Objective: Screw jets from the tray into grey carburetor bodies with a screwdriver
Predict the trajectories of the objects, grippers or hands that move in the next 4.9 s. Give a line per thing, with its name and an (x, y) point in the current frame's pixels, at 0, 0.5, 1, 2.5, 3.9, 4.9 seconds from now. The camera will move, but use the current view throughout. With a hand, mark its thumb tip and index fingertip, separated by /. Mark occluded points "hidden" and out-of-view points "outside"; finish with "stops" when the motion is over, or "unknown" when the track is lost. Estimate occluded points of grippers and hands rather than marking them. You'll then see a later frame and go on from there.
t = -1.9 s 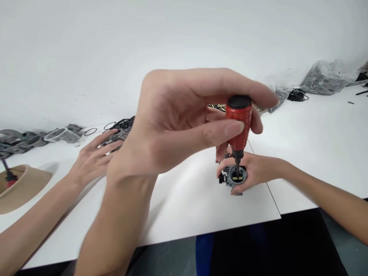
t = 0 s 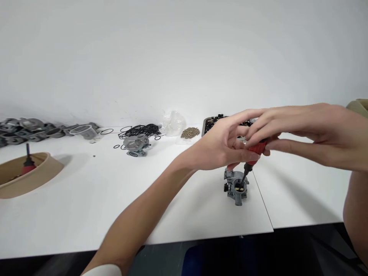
red-handled screwdriver: (253, 156) (256, 153) (253, 158) (218, 137) (210, 152) (210, 152)
grey carburetor body: (136, 145) (136, 145) (136, 145) (136, 145) (139, 150) (242, 179)
left hand: (269, 162)/(277, 128) (270, 166)/(277, 128) (268, 167)/(278, 132) (224, 138)/(219, 132) (145, 142)/(139, 139) (220, 147)/(212, 155)
right hand: (261, 150)/(246, 151) (254, 142)/(258, 147) (250, 138)/(281, 152) (285, 139)/(283, 133) (248, 140)/(243, 146) (248, 139)/(244, 147)

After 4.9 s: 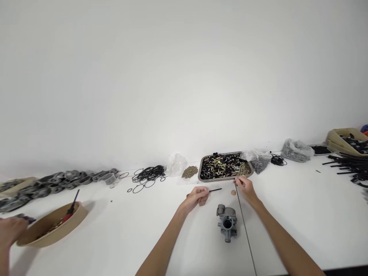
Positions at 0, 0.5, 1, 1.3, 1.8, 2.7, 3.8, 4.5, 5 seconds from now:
brass shaft with black lever: hidden hidden hidden (224, 171) (213, 182) (202, 187) (212, 197) (210, 220) (221, 219)
left hand: (210, 189)/(204, 195) (207, 192)/(195, 198) (207, 191)/(196, 197) (207, 192)/(196, 198) (207, 186)/(207, 184) (200, 183)/(199, 183) (215, 199)/(212, 198) (211, 219)/(205, 220) (219, 225)/(218, 222)
right hand: (236, 178)/(234, 184) (223, 174)/(222, 178) (223, 177)/(221, 175) (224, 172)/(222, 173) (214, 183)/(212, 184) (228, 174)/(228, 170) (213, 195)/(215, 195) (213, 206)/(218, 213) (213, 204)/(218, 211)

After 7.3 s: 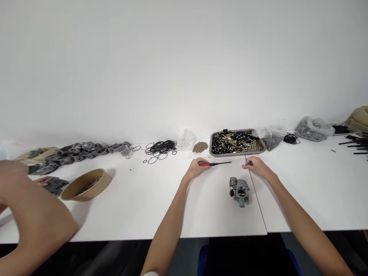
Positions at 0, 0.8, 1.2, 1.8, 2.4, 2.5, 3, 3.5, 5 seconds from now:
red-handled screwdriver: (210, 164) (177, 156) (178, 156) (180, 156) (180, 156) (180, 156) (182, 153) (210, 160) (218, 143)
small brass disc: (244, 166) (246, 164) (245, 163) (242, 188) (243, 192) stops
left hand: (212, 166)/(208, 163) (179, 152)/(176, 153) (179, 152)/(176, 153) (180, 153)/(177, 154) (180, 153)/(178, 154) (180, 153)/(177, 154) (182, 149)/(180, 151) (209, 157)/(207, 158) (224, 140)/(220, 141)
right hand: (243, 166)/(247, 168) (244, 166)/(245, 166) (244, 165)/(243, 164) (241, 184)/(243, 187) (241, 189)/(238, 182) (240, 189)/(236, 182) (237, 163)/(236, 163) (232, 172)/(231, 166) (241, 164)/(242, 163)

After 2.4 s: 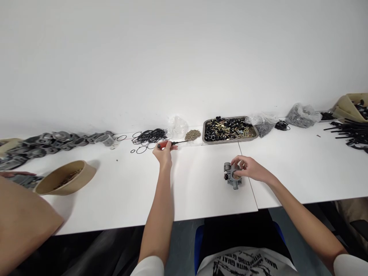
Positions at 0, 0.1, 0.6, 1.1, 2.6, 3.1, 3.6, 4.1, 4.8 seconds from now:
red-handled screwdriver: (171, 143) (171, 143) (173, 139) (204, 146) (214, 126) (221, 127) (220, 132) (220, 141) (231, 147)
left hand: (171, 140)/(168, 142) (171, 140)/(168, 142) (172, 136)/(170, 138) (202, 143)/(200, 145) (218, 124)/(213, 125) (226, 126)/(222, 127) (228, 136)/(225, 134) (232, 149)/(228, 148) (242, 155)/(237, 155)
right hand: (234, 173)/(231, 166) (233, 173)/(229, 167) (230, 149)/(230, 149) (226, 158)/(224, 153) (234, 150)/(236, 149) (234, 150)/(237, 150) (234, 165)/(231, 158) (232, 190)/(220, 178) (232, 188)/(221, 178)

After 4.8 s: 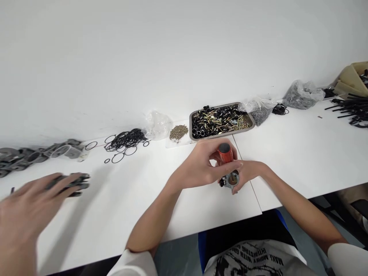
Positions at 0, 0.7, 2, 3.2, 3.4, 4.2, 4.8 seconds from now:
red-handled screwdriver: (227, 157) (230, 158) (233, 160) (235, 164) (238, 166) (235, 168) (217, 147)
grey carburetor body: (230, 179) (230, 178) (230, 179) (228, 196) (228, 196) (228, 196) (252, 179)
left hand: (244, 164)/(236, 163) (242, 167)/(245, 148) (244, 170)/(250, 159) (245, 172)/(246, 122) (250, 181)/(248, 128) (247, 171)/(246, 129) (216, 146)/(209, 143)
right hand: (232, 194)/(218, 184) (233, 195)/(218, 183) (232, 194)/(218, 184) (230, 163)/(225, 166) (224, 155)/(243, 159) (234, 149)/(237, 146) (257, 176)/(249, 173)

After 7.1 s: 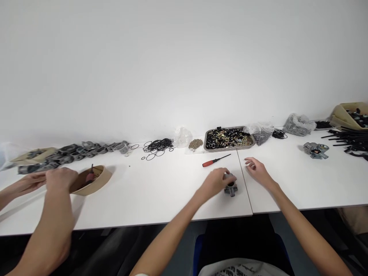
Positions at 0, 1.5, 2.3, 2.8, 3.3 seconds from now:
brass shaft with black lever: hidden hidden (216, 134) (205, 145) (214, 182)
right hand: (246, 166)/(243, 161) (246, 168)/(242, 166) (245, 168)/(242, 167) (245, 166)/(242, 164) (220, 170)/(218, 174)

